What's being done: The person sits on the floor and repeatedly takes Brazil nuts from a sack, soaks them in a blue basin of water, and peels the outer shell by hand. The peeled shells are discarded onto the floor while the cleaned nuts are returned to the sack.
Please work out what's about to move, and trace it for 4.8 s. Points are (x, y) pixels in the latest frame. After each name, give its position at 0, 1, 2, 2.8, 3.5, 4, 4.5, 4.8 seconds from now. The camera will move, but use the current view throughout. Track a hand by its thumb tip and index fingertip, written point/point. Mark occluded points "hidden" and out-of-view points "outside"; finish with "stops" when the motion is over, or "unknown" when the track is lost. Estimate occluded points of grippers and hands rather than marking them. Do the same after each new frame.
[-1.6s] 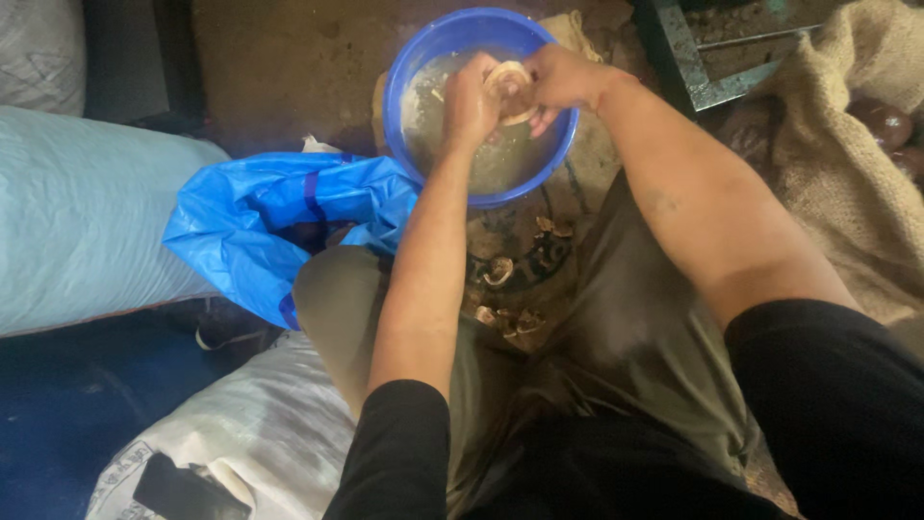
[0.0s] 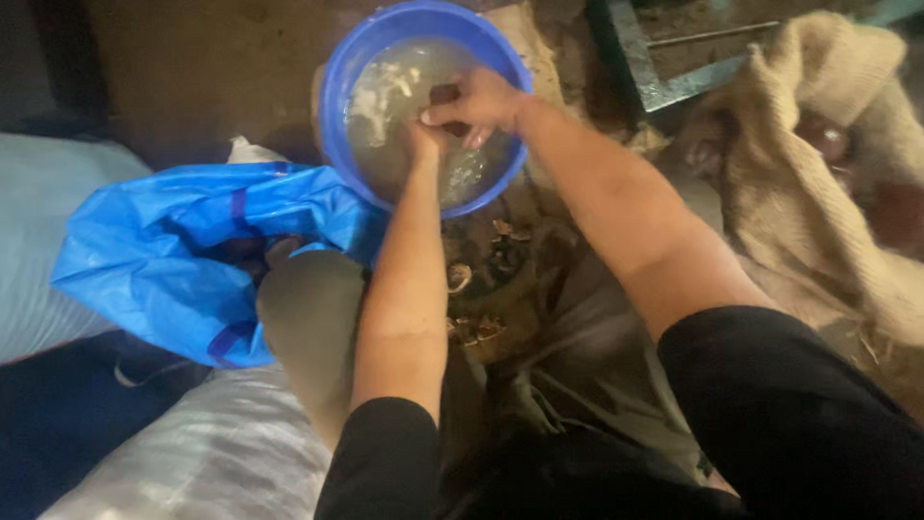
brown nut shell with pale rim: (449, 107) (750, 33) hidden hidden hidden hidden hidden hidden
brown nut shell with pale flesh lining: hidden hidden (438, 106) (458, 57) (459, 16) (455, 8) (438, 1) outside
left hand: (442, 105)/(441, 98) (472, 169)/(459, 159) (434, 112)/(428, 108) (434, 44)/(432, 30) (426, 3)/outside (426, 5)/outside (429, 8)/outside outside
right hand: (427, 115)/(441, 97) (706, 92)/(714, 55) (497, 119)/(493, 90) (465, 94)/(462, 24) (456, 75)/outside (456, 63)/outside (475, 33)/outside (474, 24)/outside

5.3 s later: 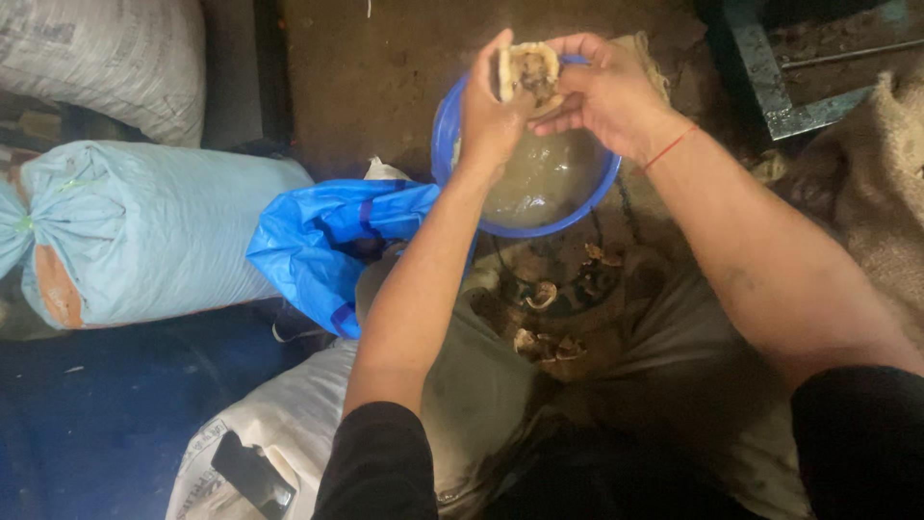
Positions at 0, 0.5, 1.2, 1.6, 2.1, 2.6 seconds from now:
brown nut shell with pale flesh lining: (528, 78) (549, 85) (537, 76) (534, 92) (530, 85) (521, 83)
left hand: (528, 94)/(507, 32) (515, 68)/(537, 33) (500, 65)/(518, 39) (500, 65)/(518, 57) (495, 60)/(512, 49) (483, 59)/(500, 42)
right hand: (554, 87)/(538, 57) (543, 86)/(553, 72) (540, 86)/(542, 75) (527, 90)/(551, 84) (523, 84)/(546, 82) outside

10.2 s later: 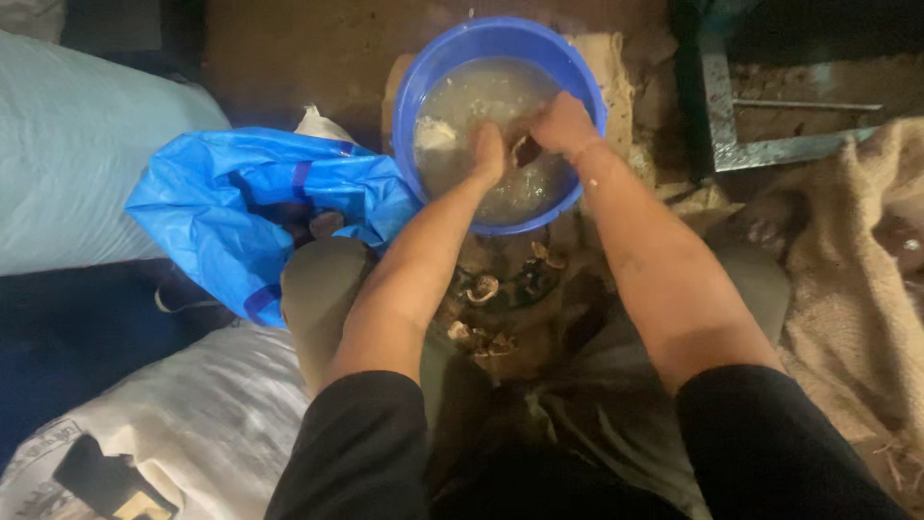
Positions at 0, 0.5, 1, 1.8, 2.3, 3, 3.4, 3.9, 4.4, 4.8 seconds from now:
brown nut shell with pale flesh lining: (523, 147) (570, 82) (558, 67) (563, 77) (552, 81) (552, 89) (536, 83) (510, 206) (504, 162) (501, 69)
left hand: (511, 150)/(512, 145) (548, 76)/(548, 59) (553, 41)/(540, 49) (551, 65)/(537, 49) (547, 58)/(536, 39) (542, 65)/(558, 66) (544, 78)/(553, 78) (511, 183)/(520, 195) (505, 140)/(496, 136) (484, 53)/(480, 26)
right hand: (523, 122)/(530, 127) (574, 75)/(566, 36) (565, 72)/(551, 38) (580, 56)/(587, 50) (565, 77)/(552, 65) (564, 68)/(568, 54) (549, 89)/(557, 77) (522, 193)/(521, 184) (509, 155)/(515, 157) (516, 80)/(511, 82)

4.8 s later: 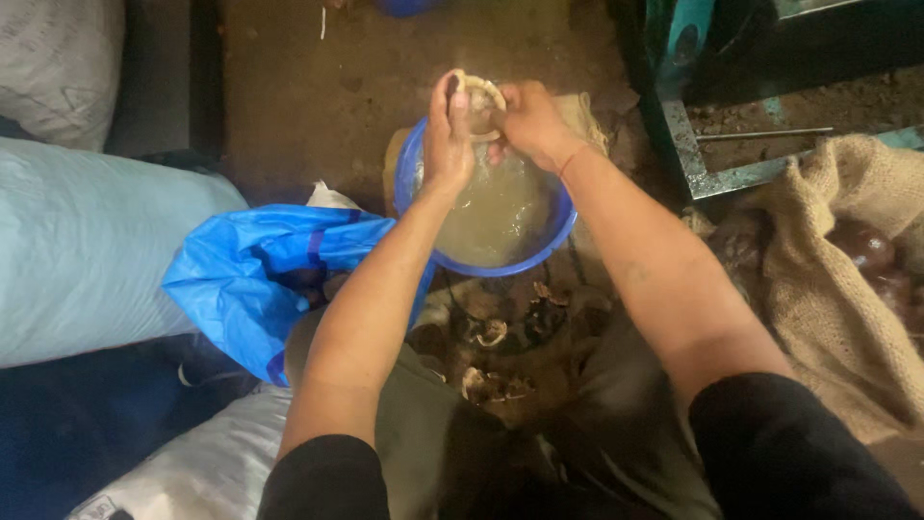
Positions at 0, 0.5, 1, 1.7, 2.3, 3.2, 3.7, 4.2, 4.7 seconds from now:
brown nut shell with pale flesh lining: (478, 108) (478, 82) (453, 54) (473, 54) (479, 60) (487, 51) (486, 52) (484, 53) (490, 69)
left hand: (460, 97)/(455, 75) (454, 82)/(458, 40) (433, 53)/(416, 5) (473, 58)/(448, 19) (466, 57)/(455, 32) (474, 62)/(458, 17) (484, 69)/(454, 14) (492, 90)/(460, 20) (495, 103)/(473, 34)
right hand: (492, 116)/(488, 119) (471, 81)/(483, 85) unknown

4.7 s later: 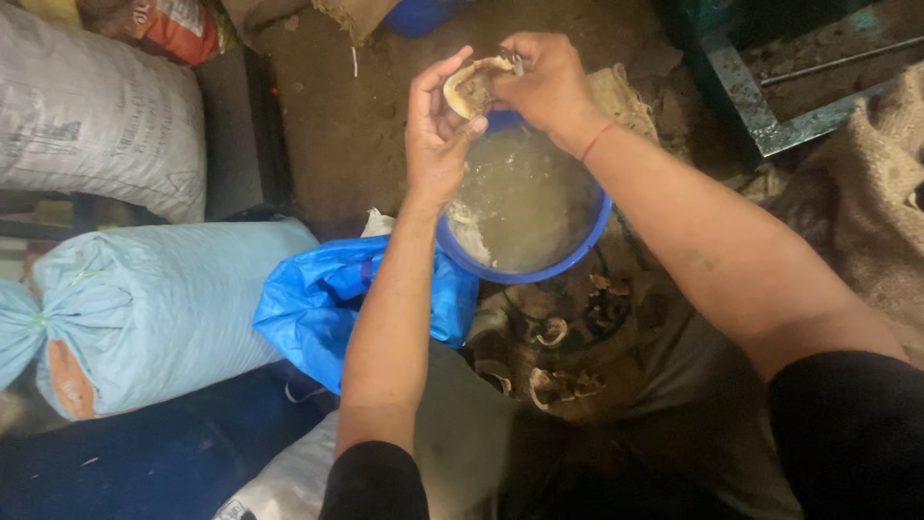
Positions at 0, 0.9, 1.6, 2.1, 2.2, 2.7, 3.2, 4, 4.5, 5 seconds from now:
brown nut shell with pale flesh lining: (481, 87) (477, 98) (475, 101) (475, 101) (473, 99) (483, 94) (489, 91) (486, 102) (453, 96) (459, 99)
left hand: (489, 120)/(453, 63) (493, 128)/(452, 78) (492, 128)/(455, 66) (481, 129)/(471, 64) (478, 128)/(469, 61) (471, 122)/(465, 54) (473, 126)/(475, 60) (480, 127)/(475, 67) (464, 114)/(449, 62) (471, 113)/(455, 68)
right hand: (489, 84)/(487, 69) (475, 99)/(497, 91) (481, 102)/(491, 92) (481, 99)/(488, 88) (483, 97)/(488, 84) (498, 90)/(501, 81) (500, 96)/(500, 89) (505, 94)/(516, 86) (458, 103)/(482, 59) (465, 110)/(484, 77)

